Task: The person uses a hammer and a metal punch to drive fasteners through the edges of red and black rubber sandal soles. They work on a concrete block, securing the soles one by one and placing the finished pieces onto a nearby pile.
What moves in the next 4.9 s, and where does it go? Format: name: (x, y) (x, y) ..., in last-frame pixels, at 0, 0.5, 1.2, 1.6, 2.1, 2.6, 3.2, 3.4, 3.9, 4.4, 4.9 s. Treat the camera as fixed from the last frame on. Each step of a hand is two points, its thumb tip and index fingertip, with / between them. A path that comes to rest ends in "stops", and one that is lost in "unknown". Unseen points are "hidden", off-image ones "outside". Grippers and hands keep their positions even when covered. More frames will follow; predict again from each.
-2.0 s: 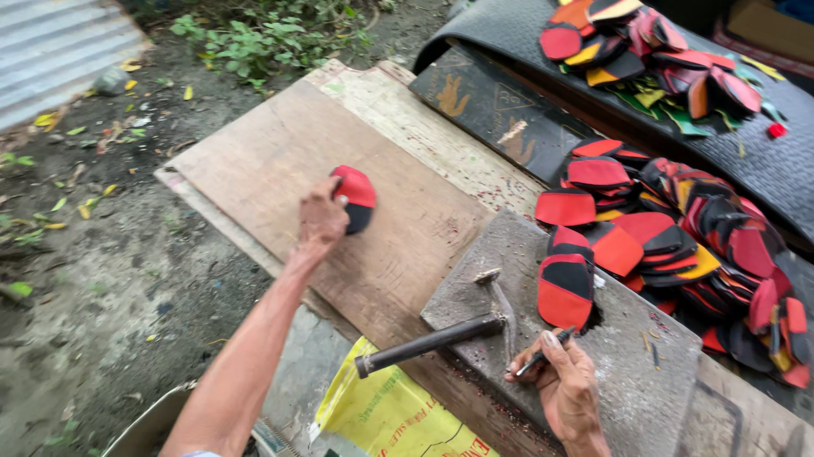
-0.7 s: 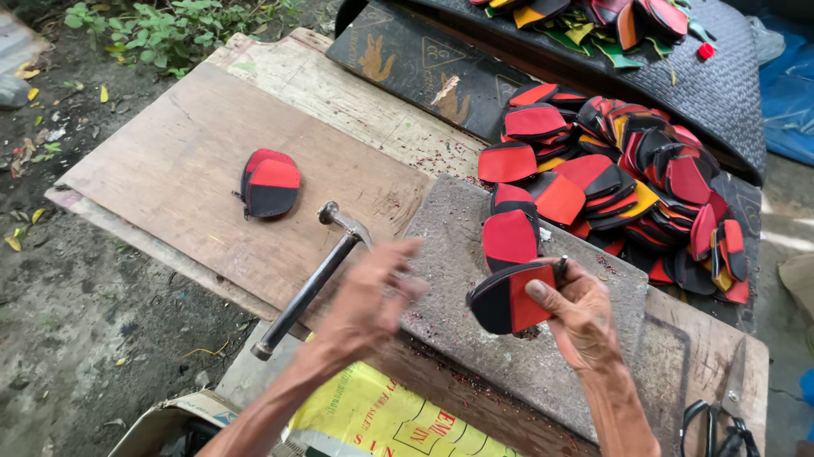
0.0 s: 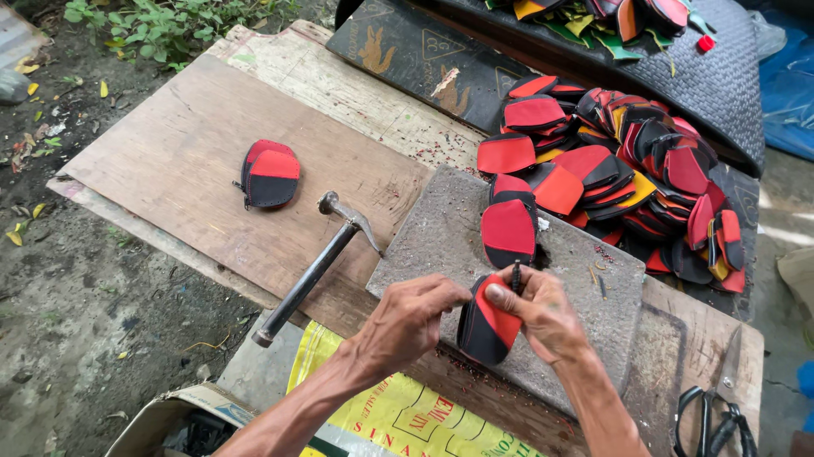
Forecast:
red and black rubber sole piece: (490, 319) (463, 307) (455, 293) (445, 288) (445, 293) (435, 290) (434, 292) (433, 291) (439, 289) (446, 285) (449, 285)
metal claw hammer: (326, 256) (326, 256) (326, 256) (326, 256) (326, 256) (326, 256) (329, 251) (330, 248) (358, 232) (390, 264) (387, 259)
thin metal punch: (516, 275) (495, 272) (516, 303) (518, 303) (501, 297) (451, 296) (441, 293) (441, 293) (430, 288) stops
left hand: (443, 306)/(467, 297) (413, 231)/(409, 201) (444, 305)/(438, 274) (419, 300)/(424, 279) (415, 306)/(428, 282) (407, 287)/(418, 263) (324, 274)/(309, 256) (328, 272)/(312, 261) (353, 260)/(342, 266) (375, 321)/(361, 311) (376, 309)/(375, 300)
right hand: (496, 291)/(495, 282) (478, 281)/(487, 270) (509, 301)/(488, 300) (524, 293)/(504, 301) (471, 302)/(481, 291) (440, 297)/(439, 300) (428, 298)/(427, 298) (427, 297)/(426, 298) (417, 297)/(424, 299) stops

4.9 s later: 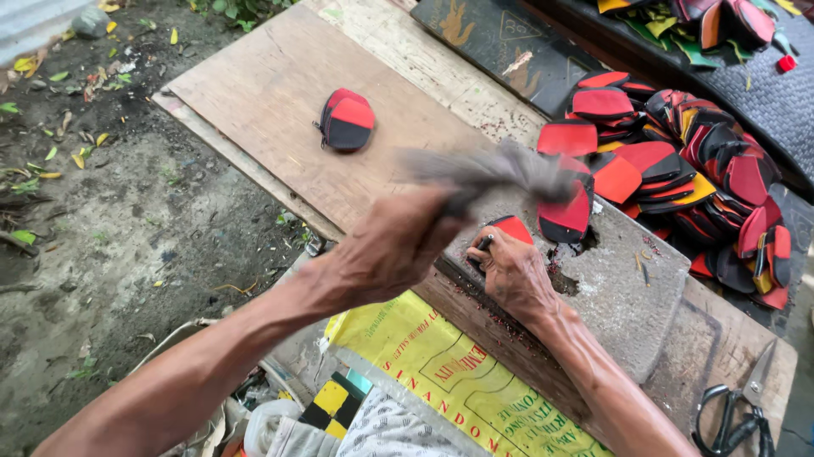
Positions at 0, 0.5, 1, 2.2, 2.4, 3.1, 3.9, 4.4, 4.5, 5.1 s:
metal claw hammer: (460, 197) (452, 204) (477, 201) (459, 182) (461, 188) (481, 109) (453, 219) (481, 200) (505, 166) (467, 226)
thin metal punch: (483, 245) (519, 235) (534, 243) (505, 245) (504, 243) (489, 247) (508, 246) (498, 247) (497, 247) (514, 245)
left hand: (462, 224)/(456, 222) (458, 240)/(440, 224) (479, 245)/(458, 224) (466, 197)/(435, 207) (467, 206)/(437, 213) (485, 182)/(474, 185) (451, 238)/(431, 231) (486, 220)/(456, 218) (507, 201)/(482, 193) (469, 244)/(447, 241)
right hand: (475, 251)/(477, 244) (511, 232)/(506, 238) (521, 242)/(515, 246) (494, 245)/(493, 248) (492, 243)/(492, 247) (481, 250)/(487, 248) (495, 248)/(498, 249) (485, 250)/(493, 250) (484, 250)/(495, 250) (503, 250)/(505, 250)

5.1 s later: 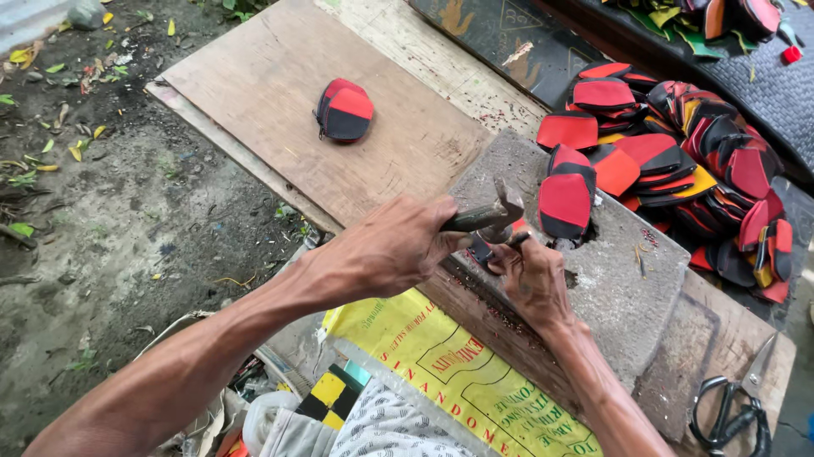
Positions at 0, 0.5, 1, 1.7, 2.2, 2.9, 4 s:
red and black rubber sole piece: (497, 245) (502, 239) (501, 241) (510, 243) (513, 243) (533, 248) (516, 248)
metal claw hammer: (466, 221) (474, 209) (485, 217) (460, 203) (493, 194) (511, 229) (472, 209)
left hand: (468, 239)/(445, 235) (476, 228)/(457, 223) (475, 238)/(458, 232) (451, 223)/(435, 218) (484, 217)/(465, 216) (507, 230)/(486, 220) (468, 225)/(450, 223)
right hand: (503, 245)/(506, 245) (493, 248)/(501, 249) (498, 257)/(497, 240) (512, 246)/(509, 246) (499, 247)/(502, 250) (504, 250)/(502, 241) (519, 252)/(512, 251)

